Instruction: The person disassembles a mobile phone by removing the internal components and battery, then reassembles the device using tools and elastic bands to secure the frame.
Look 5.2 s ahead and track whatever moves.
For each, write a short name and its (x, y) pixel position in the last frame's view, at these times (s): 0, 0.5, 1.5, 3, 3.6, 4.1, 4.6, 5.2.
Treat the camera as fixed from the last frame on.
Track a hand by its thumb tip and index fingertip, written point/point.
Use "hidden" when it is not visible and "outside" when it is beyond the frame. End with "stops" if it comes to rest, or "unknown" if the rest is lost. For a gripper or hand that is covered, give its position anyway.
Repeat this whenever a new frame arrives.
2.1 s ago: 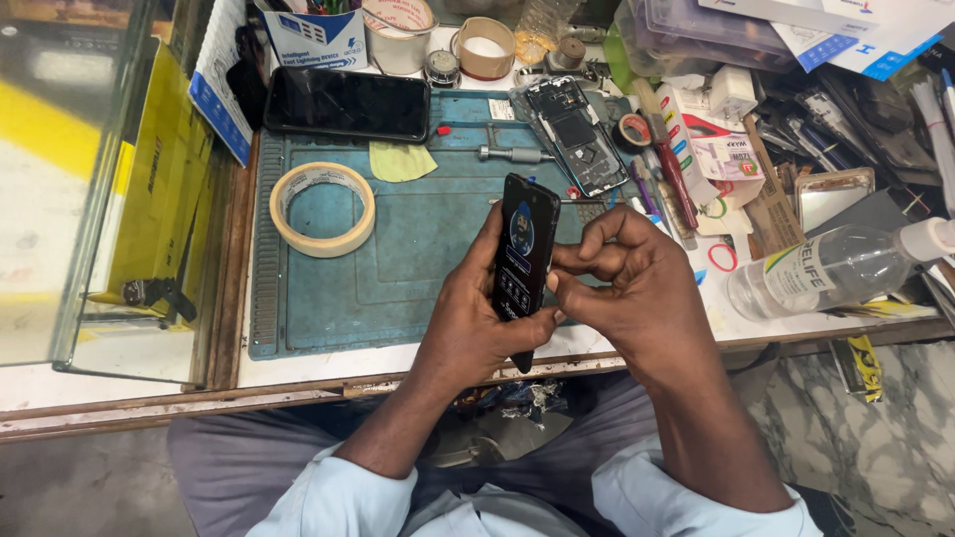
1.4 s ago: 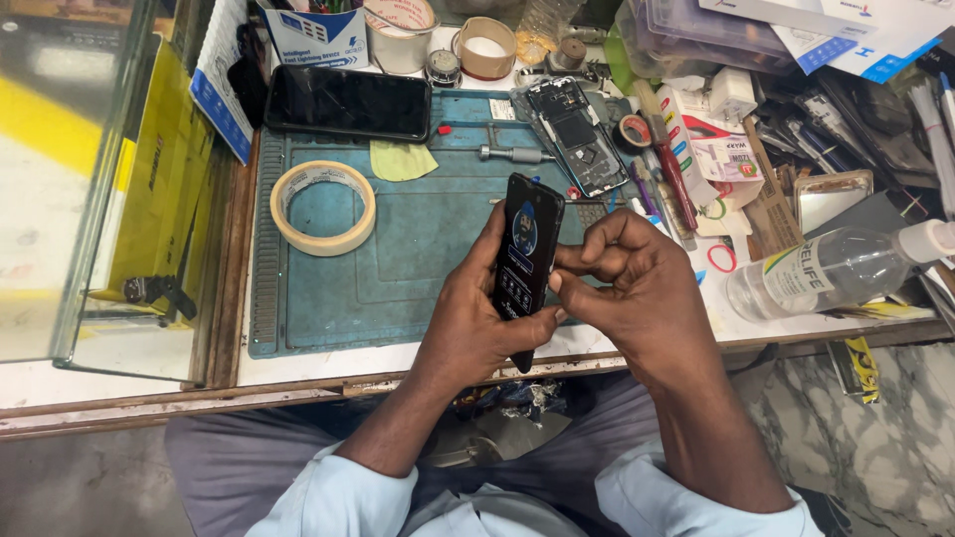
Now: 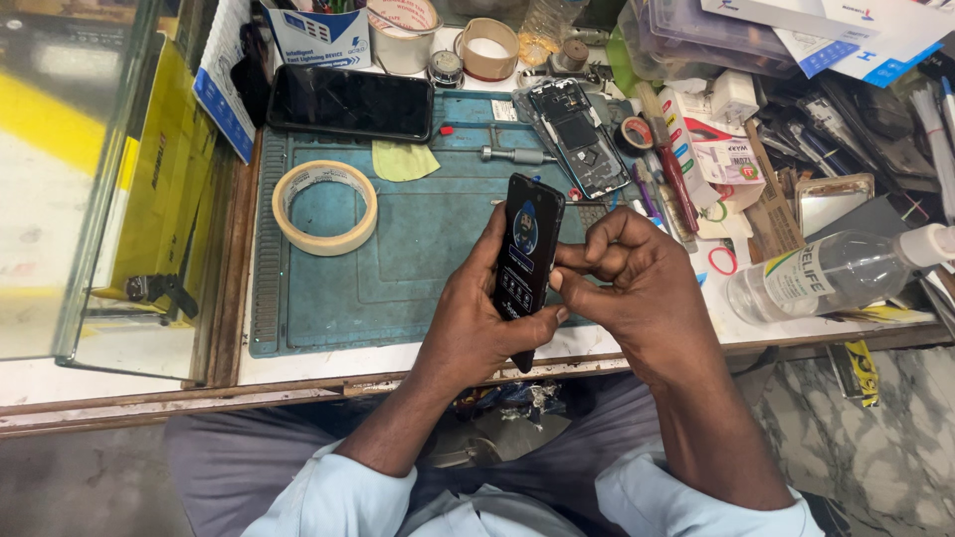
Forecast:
smartphone with exposed battery and board: (525, 268) (527, 267) (550, 254) (549, 180) (492, 263) (482, 267) (480, 270) (479, 275)
left hand: (559, 316)/(507, 200) (558, 315)/(508, 200) (555, 316)/(488, 190) (543, 254)/(469, 122) (412, 259)/(429, 255) (428, 304)/(412, 269) (431, 302)/(417, 270) (425, 298)/(397, 262)
right hand: (562, 280)/(592, 257) (562, 282)/(591, 256) (593, 271)/(596, 252) (583, 280)/(580, 210) (521, 319)/(544, 243) (518, 324)/(524, 238) (521, 324)/(525, 224) (630, 149)/(632, 141)

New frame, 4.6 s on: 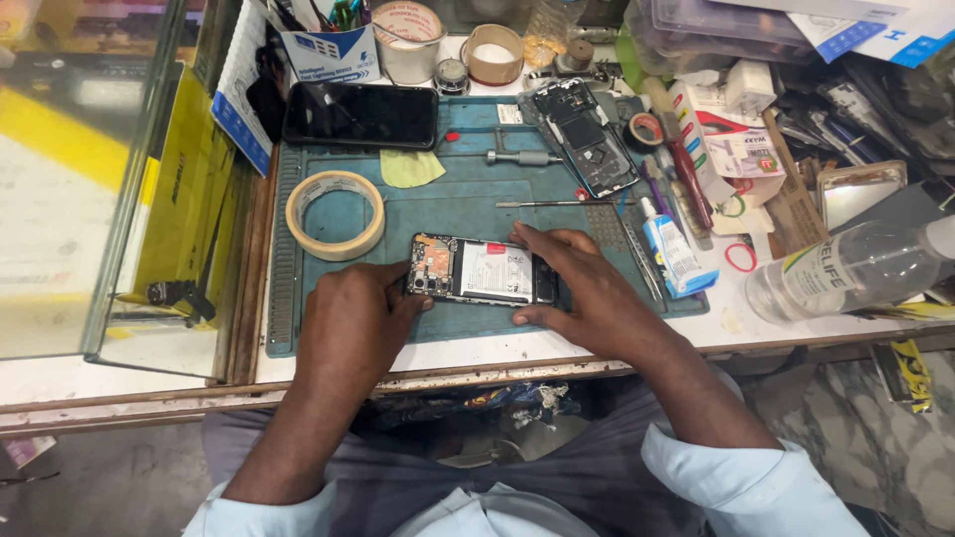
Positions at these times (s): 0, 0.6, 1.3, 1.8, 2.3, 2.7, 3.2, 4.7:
black phone mid-frame with blue edge: (585, 139) (585, 139) (590, 130) (605, 115) (550, 209) (507, 263) (503, 282) (510, 381)
left hand: (426, 303)/(414, 272) (419, 300)/(393, 266) (407, 301)/(388, 272) (409, 304)/(391, 277) (413, 295)/(410, 274) (431, 254)/(457, 258) (427, 251)/(459, 261) (493, 350)/(508, 368)
right hand: (516, 324)/(517, 226) (627, 147)/(629, 139) (632, 136)/(643, 138) (645, 126)/(656, 130) (606, 224)/(610, 228) (561, 277)/(566, 277) (556, 304)/(558, 303) (538, 358)/(529, 341)

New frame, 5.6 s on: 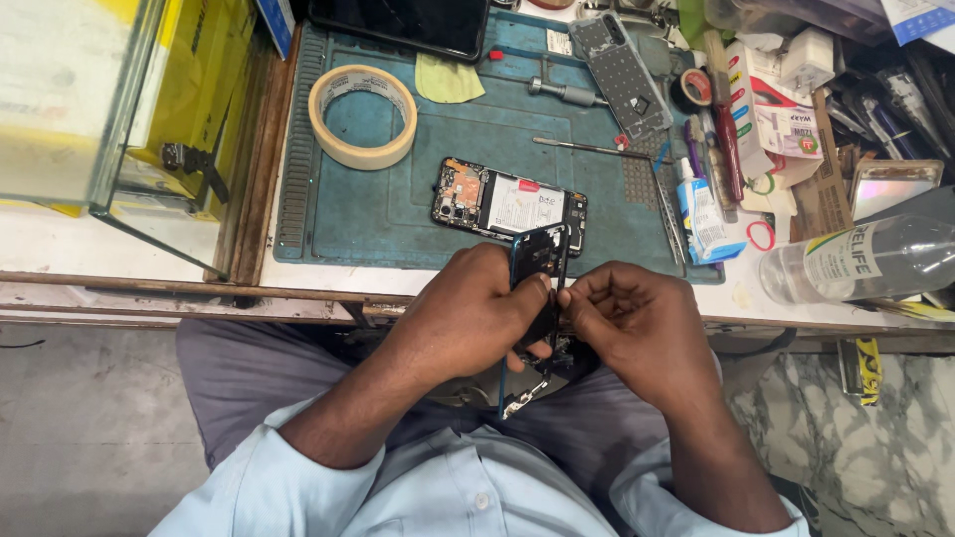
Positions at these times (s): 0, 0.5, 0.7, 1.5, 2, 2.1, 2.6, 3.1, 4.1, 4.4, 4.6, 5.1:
black phone mid-frame with blue edge: (533, 319) (530, 315) (528, 312) (538, 327) (537, 327) (540, 329) (542, 323) (542, 323) (542, 310) (549, 313) (555, 314) (556, 309)
left hand: (549, 281)/(544, 317) (541, 271)/(553, 296) (537, 266)/(549, 294) (545, 274)/(569, 285) (549, 276)/(569, 295) (550, 277)/(568, 294) (552, 273)/(569, 297) (552, 276)/(569, 301) (546, 266)/(567, 279) (554, 272)/(572, 288) (558, 276)/(576, 292) (553, 270)/(571, 281)
right hand: (569, 303)/(568, 302) (579, 291)/(572, 293) (582, 286)/(572, 288) (592, 302)/(568, 305) (589, 305)/(565, 300) (592, 309)/(569, 300) (599, 298)/(575, 295) (598, 305)/(576, 298) (587, 305)/(576, 272) (581, 296)/(592, 271) (585, 289)/(596, 269) (595, 294)/(602, 256)

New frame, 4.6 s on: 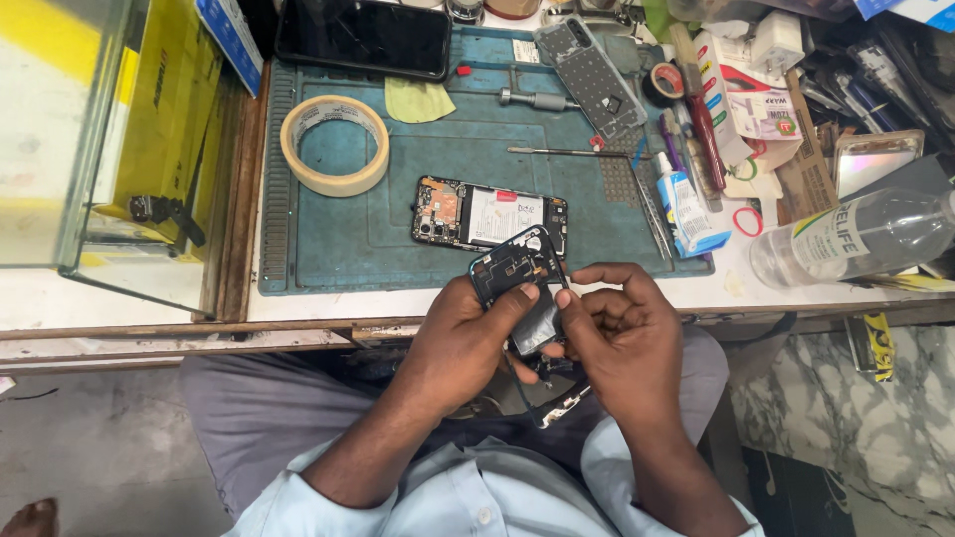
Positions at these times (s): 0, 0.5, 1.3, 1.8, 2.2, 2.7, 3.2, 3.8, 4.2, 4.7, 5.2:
black phone mid-frame with blue edge: (536, 324) (536, 319) (555, 270) (546, 274) (543, 283) (542, 291) (558, 291) (554, 282) (547, 281) stops
left hand: (532, 287)/(554, 300) (528, 281)/(549, 289) (506, 282)/(514, 262) (515, 275)/(512, 257) (513, 272)/(521, 260) (509, 290)/(525, 277) (498, 270)/(517, 280) (495, 273)/(501, 251) (491, 265)/(496, 260) (488, 260)/(494, 267) (480, 268)/(491, 271)
right hand: (564, 296)/(573, 275) (573, 301)/(578, 262) (607, 289)/(634, 273) (588, 313)/(617, 296) (584, 318)/(612, 302) (595, 313)/(619, 295) (612, 302)/(630, 288) (602, 312)/(635, 295) (591, 318)/(627, 300) (586, 318)/(619, 301) (592, 309)/(623, 294)

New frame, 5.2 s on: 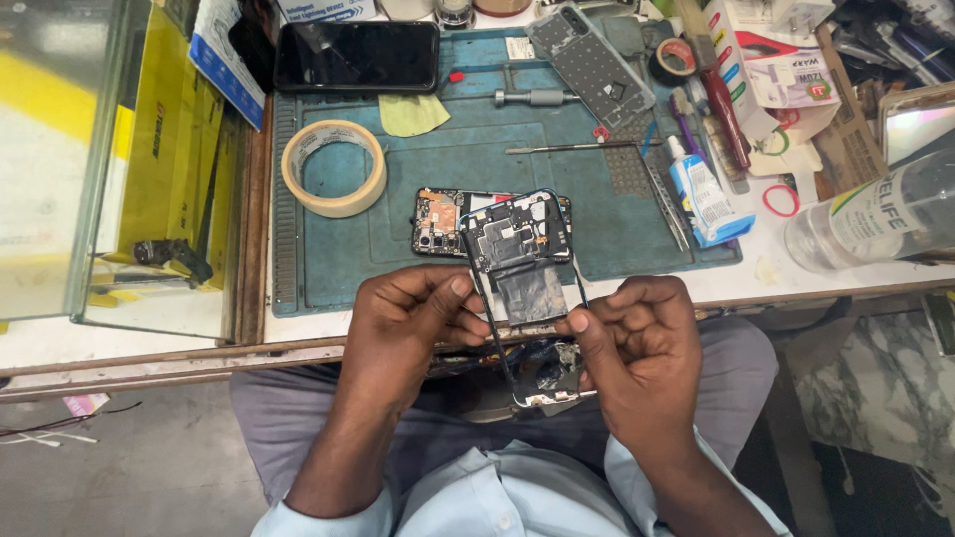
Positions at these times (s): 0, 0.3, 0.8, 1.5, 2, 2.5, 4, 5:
black phone mid-frame with blue edge: (530, 295) (529, 295) (532, 292) (532, 287) (526, 296) (525, 309) (527, 311) (491, 349)
left hand: (463, 282)/(478, 283) (466, 289)/(480, 285) (476, 298)/(489, 285) (464, 286)/(484, 283) (465, 285)/(481, 291) (455, 295)/(481, 305) (416, 303)/(485, 300) (425, 250)/(491, 242)
right hand: (580, 317)/(612, 299) (579, 315)/(610, 297) (579, 311)/(610, 292) (583, 305)/(612, 279) (576, 310)/(604, 284) (574, 315)/(598, 289) (579, 310)/(574, 283) (534, 307)/(531, 316)

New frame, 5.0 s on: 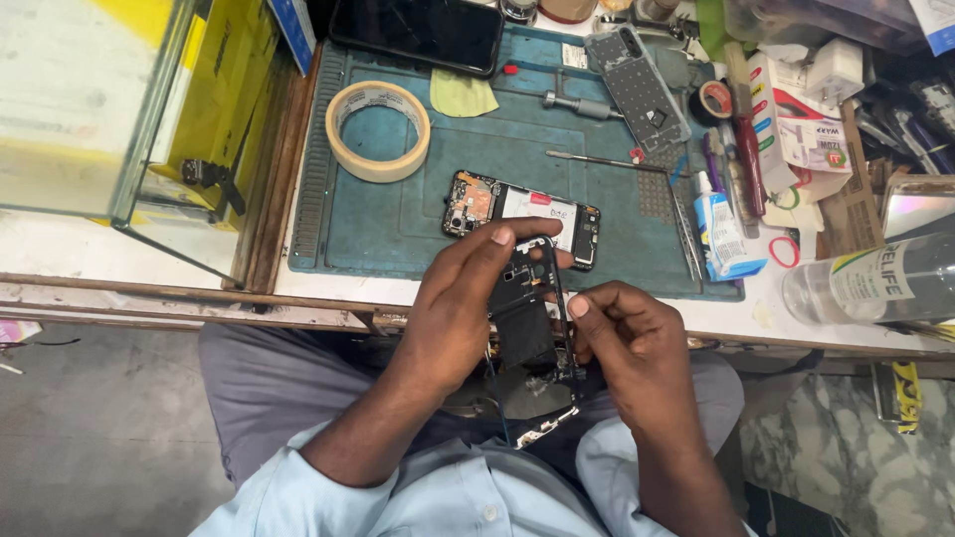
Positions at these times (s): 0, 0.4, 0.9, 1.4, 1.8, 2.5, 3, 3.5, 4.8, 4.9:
black phone mid-frame with blue edge: (531, 339) (527, 342) (537, 351) (529, 327) (545, 320) (551, 320) (533, 321) (528, 323) (550, 310) (548, 310)
left hand: (500, 227)/(557, 233) (496, 228)/(553, 235) (491, 223)/(561, 233) (466, 199)/(542, 199) (502, 218)/(545, 198) (410, 210)/(521, 201) (548, 286)/(556, 265) (549, 295)/(547, 263) (544, 313)/(564, 258) (555, 305)/(565, 260)
right hand: (574, 306)/(567, 314) (573, 302)/(559, 311) (593, 321)/(569, 323) (619, 337)/(504, 350) (625, 319)/(536, 348) (621, 314)/(603, 370) (617, 321)/(583, 374) (614, 326)/(574, 381) (608, 314)/(590, 363) (607, 313)/(588, 363)

